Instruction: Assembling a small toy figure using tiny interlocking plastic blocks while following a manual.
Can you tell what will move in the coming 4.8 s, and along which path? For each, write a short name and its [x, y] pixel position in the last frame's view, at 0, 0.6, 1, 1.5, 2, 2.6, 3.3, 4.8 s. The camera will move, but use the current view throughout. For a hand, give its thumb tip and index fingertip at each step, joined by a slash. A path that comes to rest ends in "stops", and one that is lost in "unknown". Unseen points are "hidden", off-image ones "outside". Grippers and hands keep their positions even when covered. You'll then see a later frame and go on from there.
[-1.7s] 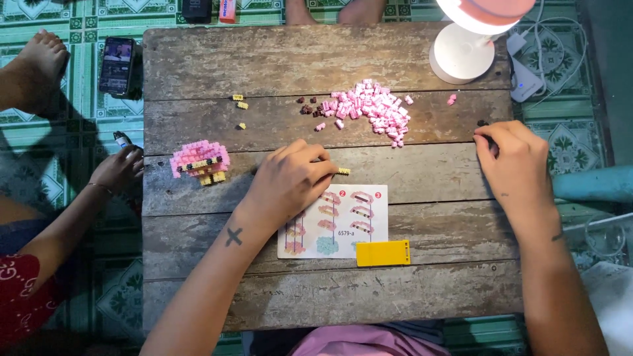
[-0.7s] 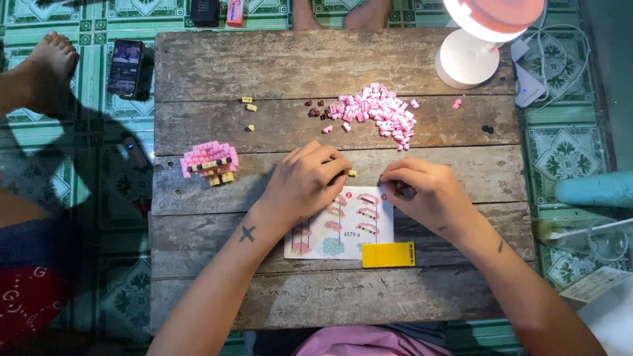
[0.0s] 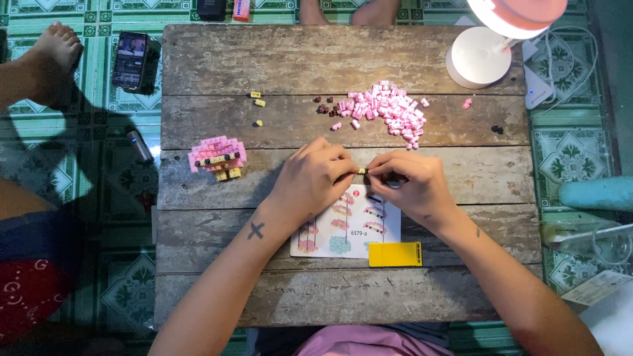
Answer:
left hand: [351, 172]/[352, 173] [353, 173]/[351, 173] [353, 171]/[350, 173] [353, 172]/[351, 173] [354, 173]/[351, 172] [348, 179]/[347, 181] [353, 172]/[364, 173] [348, 174]/[364, 167]
right hand: [370, 177]/[374, 174] [370, 177]/[373, 174] [369, 177]/[373, 173] [370, 178]/[373, 173] [375, 182]/[374, 177] [265, 125]/[262, 126] [323, 101]/[328, 93] [396, 171]/[394, 164]

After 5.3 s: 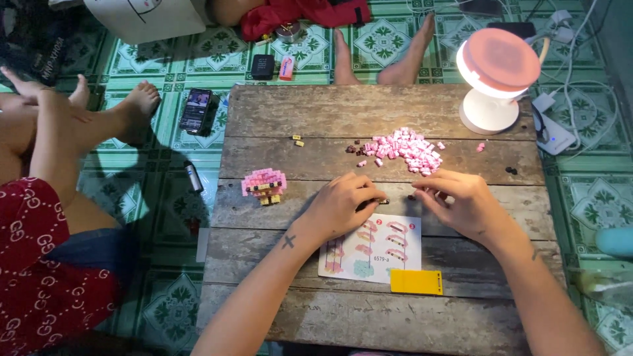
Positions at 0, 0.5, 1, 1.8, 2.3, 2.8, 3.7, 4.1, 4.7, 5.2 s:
tiny dark brown block: [410, 197] hidden hidden hidden hidden hidden hidden [394, 201] [394, 202] hidden
right hand: [421, 191]/[416, 187] [409, 203]/[404, 195] [405, 210]/[401, 204] [395, 208]/[398, 204] [397, 210]/[390, 203] [411, 208]/[403, 196] [405, 213]/[405, 205] [397, 211]/[400, 204] stops

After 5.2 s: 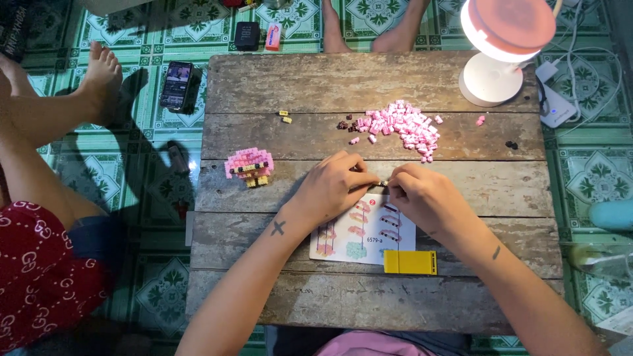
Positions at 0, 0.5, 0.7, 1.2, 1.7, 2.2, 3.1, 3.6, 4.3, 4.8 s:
yellow and black block strip: [382, 183] [383, 184] [384, 184] [384, 187] [376, 197] [393, 198] [382, 190] stops
tiny yellow block: [385, 183] [387, 184] [388, 184] hidden hidden hidden [397, 189] [397, 189] [397, 189] hidden
tiny pink block: [372, 138] [372, 138] [372, 138] hidden hidden hidden hidden [382, 167] [376, 169] [374, 172]
left hand: [367, 187]/[375, 183] [367, 186]/[374, 182] [367, 187]/[375, 183] [365, 194]/[375, 188] [360, 202]/[373, 198] [379, 204]/[388, 198] [380, 155]/[376, 149] [380, 173]/[386, 165] [372, 171]/[375, 165] [368, 177]/[371, 174]
right hand: [396, 192]/[396, 188] [394, 191]/[399, 185] [395, 190]/[399, 185] [395, 193]/[399, 193] [384, 207]/[387, 205] [404, 205]/[403, 202] [418, 156]/[417, 151] [413, 169]/[408, 164] [403, 180]/[397, 174] [385, 180]/[383, 175]

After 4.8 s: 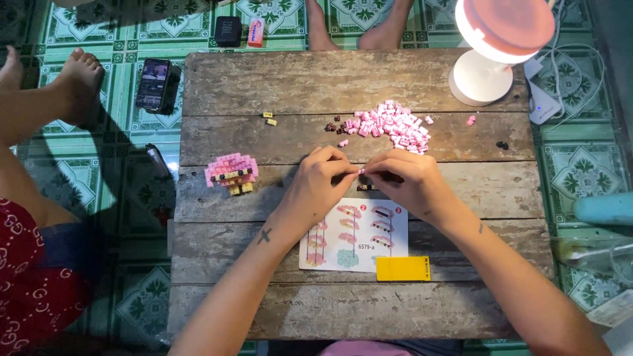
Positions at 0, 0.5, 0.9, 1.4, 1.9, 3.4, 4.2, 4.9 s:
tiny pink block: [360, 171] [359, 171] [358, 171] [357, 171] [353, 183] [356, 184] [354, 180] [365, 170]
tiny pink block: hidden hidden hidden hidden hidden hidden [396, 141] [373, 169]
left hand: [354, 175]/[357, 172] [353, 177]/[357, 172] [353, 176]/[356, 171] [354, 176]/[354, 174] [350, 189]/[353, 176] [350, 189]/[352, 185] [354, 188]/[357, 170] [360, 180]/[362, 166]
right hand: [372, 178]/[370, 173] [372, 178]/[370, 174] [370, 181]/[367, 172] [373, 184]/[367, 175] [374, 194]/[368, 186] [368, 192]/[365, 187] [403, 147]/[403, 143] [378, 176]/[379, 164]

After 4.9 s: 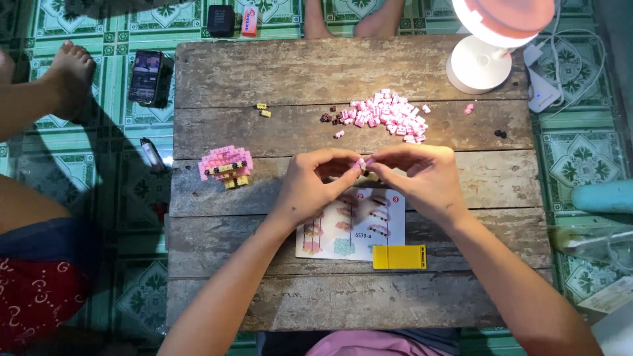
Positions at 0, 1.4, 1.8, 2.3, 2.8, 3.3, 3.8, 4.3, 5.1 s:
yellow and black block strip: [373, 176] [356, 166] [345, 173] [368, 186] [377, 187] [377, 189] [380, 193] [375, 189] [369, 184]
tiny pink block: [361, 164] [338, 150] [333, 154] [351, 168] [359, 172] hidden hidden hidden [355, 170]
tiny pink block: [369, 162] [343, 147] [339, 151] [357, 164] hidden hidden hidden hidden [358, 166]
tiny pink block: [339, 133] [339, 133] [355, 149] [375, 169] [376, 168] [371, 171] [370, 174] [366, 172] [359, 168]
left hand: [356, 174]/[358, 160] [334, 157]/[339, 146] [333, 159]/[334, 146] [349, 172]/[355, 159] [356, 177]/[359, 166] [360, 180]/[361, 169] [362, 183]/[362, 173] [362, 184]/[360, 174] [351, 174]/[349, 168]
right hand: [374, 170]/[375, 158] [363, 137]/[351, 131] [344, 141]/[337, 137] [381, 178]/[377, 167] [383, 175]/[381, 160] [380, 177]/[375, 165] [379, 179]/[376, 165] [368, 178]/[370, 164] [360, 117]/[362, 112]

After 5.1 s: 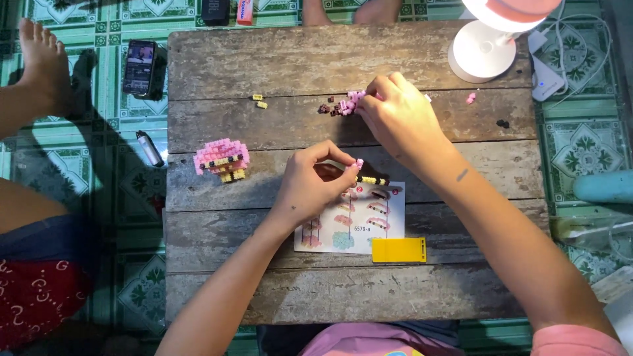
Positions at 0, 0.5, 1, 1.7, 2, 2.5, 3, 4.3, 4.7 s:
tiny dark brown block: [387, 183] [388, 189] [388, 196] [394, 187] [394, 188] hidden hidden [390, 187] [388, 187]
tiny pink block: [357, 165] [358, 167] [355, 179] hidden hidden hidden hidden hidden hidden
tiny pink block: [360, 161] [360, 164] [358, 175] hidden hidden hidden hidden hidden hidden
tiny pink block: hidden hidden hidden hidden [386, 166] [369, 169] hidden [366, 168] [365, 168]
left hand: [354, 170]/[351, 163] [356, 173]/[352, 169] [349, 178]/[354, 172] [359, 184]/[363, 174] [359, 186]/[359, 177] [359, 186]/[360, 177] [355, 186]/[360, 177] [356, 185]/[356, 174] [354, 186]/[355, 176]
right hand: [363, 110]/[365, 105] [366, 115]/[366, 111] [398, 141]/[394, 140] [433, 182]/[422, 170] [392, 175]/[389, 172] [376, 177]/[374, 171] [374, 177]/[372, 170] [387, 115]/[389, 109] [372, 110]/[369, 104]

